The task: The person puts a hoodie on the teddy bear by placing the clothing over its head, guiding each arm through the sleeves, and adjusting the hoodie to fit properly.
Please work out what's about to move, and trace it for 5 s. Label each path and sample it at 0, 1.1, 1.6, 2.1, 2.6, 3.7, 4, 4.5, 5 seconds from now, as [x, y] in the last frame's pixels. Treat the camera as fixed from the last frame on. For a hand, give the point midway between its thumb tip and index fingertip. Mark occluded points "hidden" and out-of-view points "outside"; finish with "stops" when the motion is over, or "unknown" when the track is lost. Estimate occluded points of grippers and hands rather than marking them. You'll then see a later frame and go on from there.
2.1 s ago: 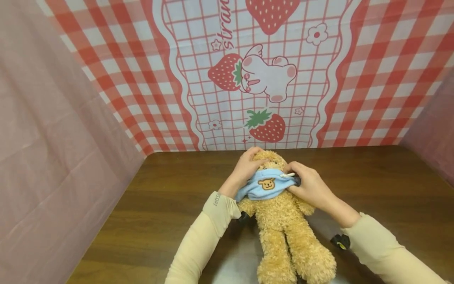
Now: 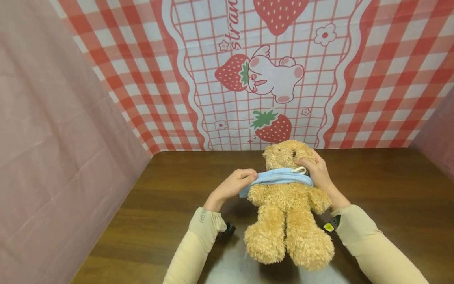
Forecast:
light blue hoodie: [279, 177] [288, 180] [286, 183] [284, 179] [283, 179] [278, 184] [276, 187] [283, 184] [279, 185]
left hand: [258, 180] [270, 177] [271, 179] [267, 183] [271, 192] [292, 171] stops
right hand: [301, 153] [304, 160] [301, 166] [309, 163] [309, 159] [290, 185] [291, 181] [301, 179] [298, 181]

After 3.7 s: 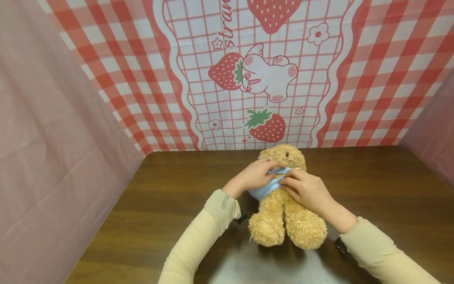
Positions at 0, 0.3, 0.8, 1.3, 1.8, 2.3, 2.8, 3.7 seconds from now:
light blue hoodie: [272, 183] [270, 187] [277, 184] [273, 184] [282, 184] stops
left hand: [286, 170] [287, 170] [288, 169] [288, 169] [289, 169] [288, 164] [288, 161] [275, 161]
right hand: [284, 184] [286, 180] [295, 178] [292, 180] [304, 188] [306, 181] [303, 179] [298, 202]

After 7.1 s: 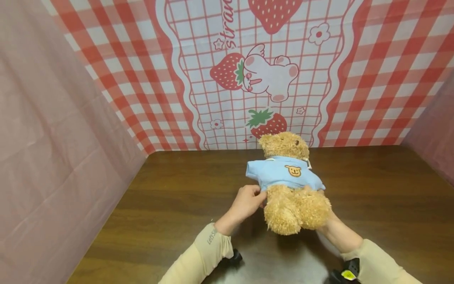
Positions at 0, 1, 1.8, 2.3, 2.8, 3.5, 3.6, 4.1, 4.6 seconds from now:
tan teddy bear: [291, 185] [287, 195] [282, 199] [284, 200] [286, 200] [288, 200] [288, 201] [279, 202] [276, 199]
light blue hoodie: [286, 174] [280, 185] [270, 187] stops
left hand: [268, 197] [253, 182] [257, 190] [250, 182] [252, 180] [257, 177] [253, 174] [241, 178] [245, 181]

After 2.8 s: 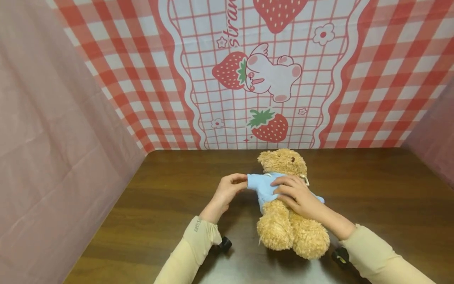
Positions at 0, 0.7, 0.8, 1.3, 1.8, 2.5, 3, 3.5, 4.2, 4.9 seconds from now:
tan teddy bear: [287, 201] [290, 201] [290, 203] [280, 203] [277, 201] [283, 202] [277, 201] [268, 202] stops
left hand: [253, 180] [259, 178] [254, 175] [242, 179] [246, 182] [257, 184] [262, 184] [285, 201] [287, 203] [287, 205]
right hand: [278, 195] [275, 193] [274, 192] [271, 197] [270, 199] [296, 182] [309, 196] [301, 194] stops

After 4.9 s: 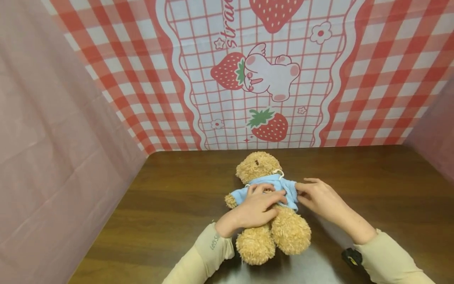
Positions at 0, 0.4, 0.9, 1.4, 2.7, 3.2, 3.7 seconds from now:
tan teddy bear: [267, 205] [267, 204] [265, 205] [264, 205] [269, 202] [275, 200] [279, 192]
light blue hoodie: [272, 189] [270, 188] [276, 189] [274, 189] [269, 188] [273, 187] [277, 180]
left hand: [287, 205] [286, 204] [290, 203] [284, 205] [258, 202] [268, 204] [259, 199]
right hand: [301, 196] [299, 191] [301, 175] [302, 175] [287, 193] [279, 194] [287, 189]

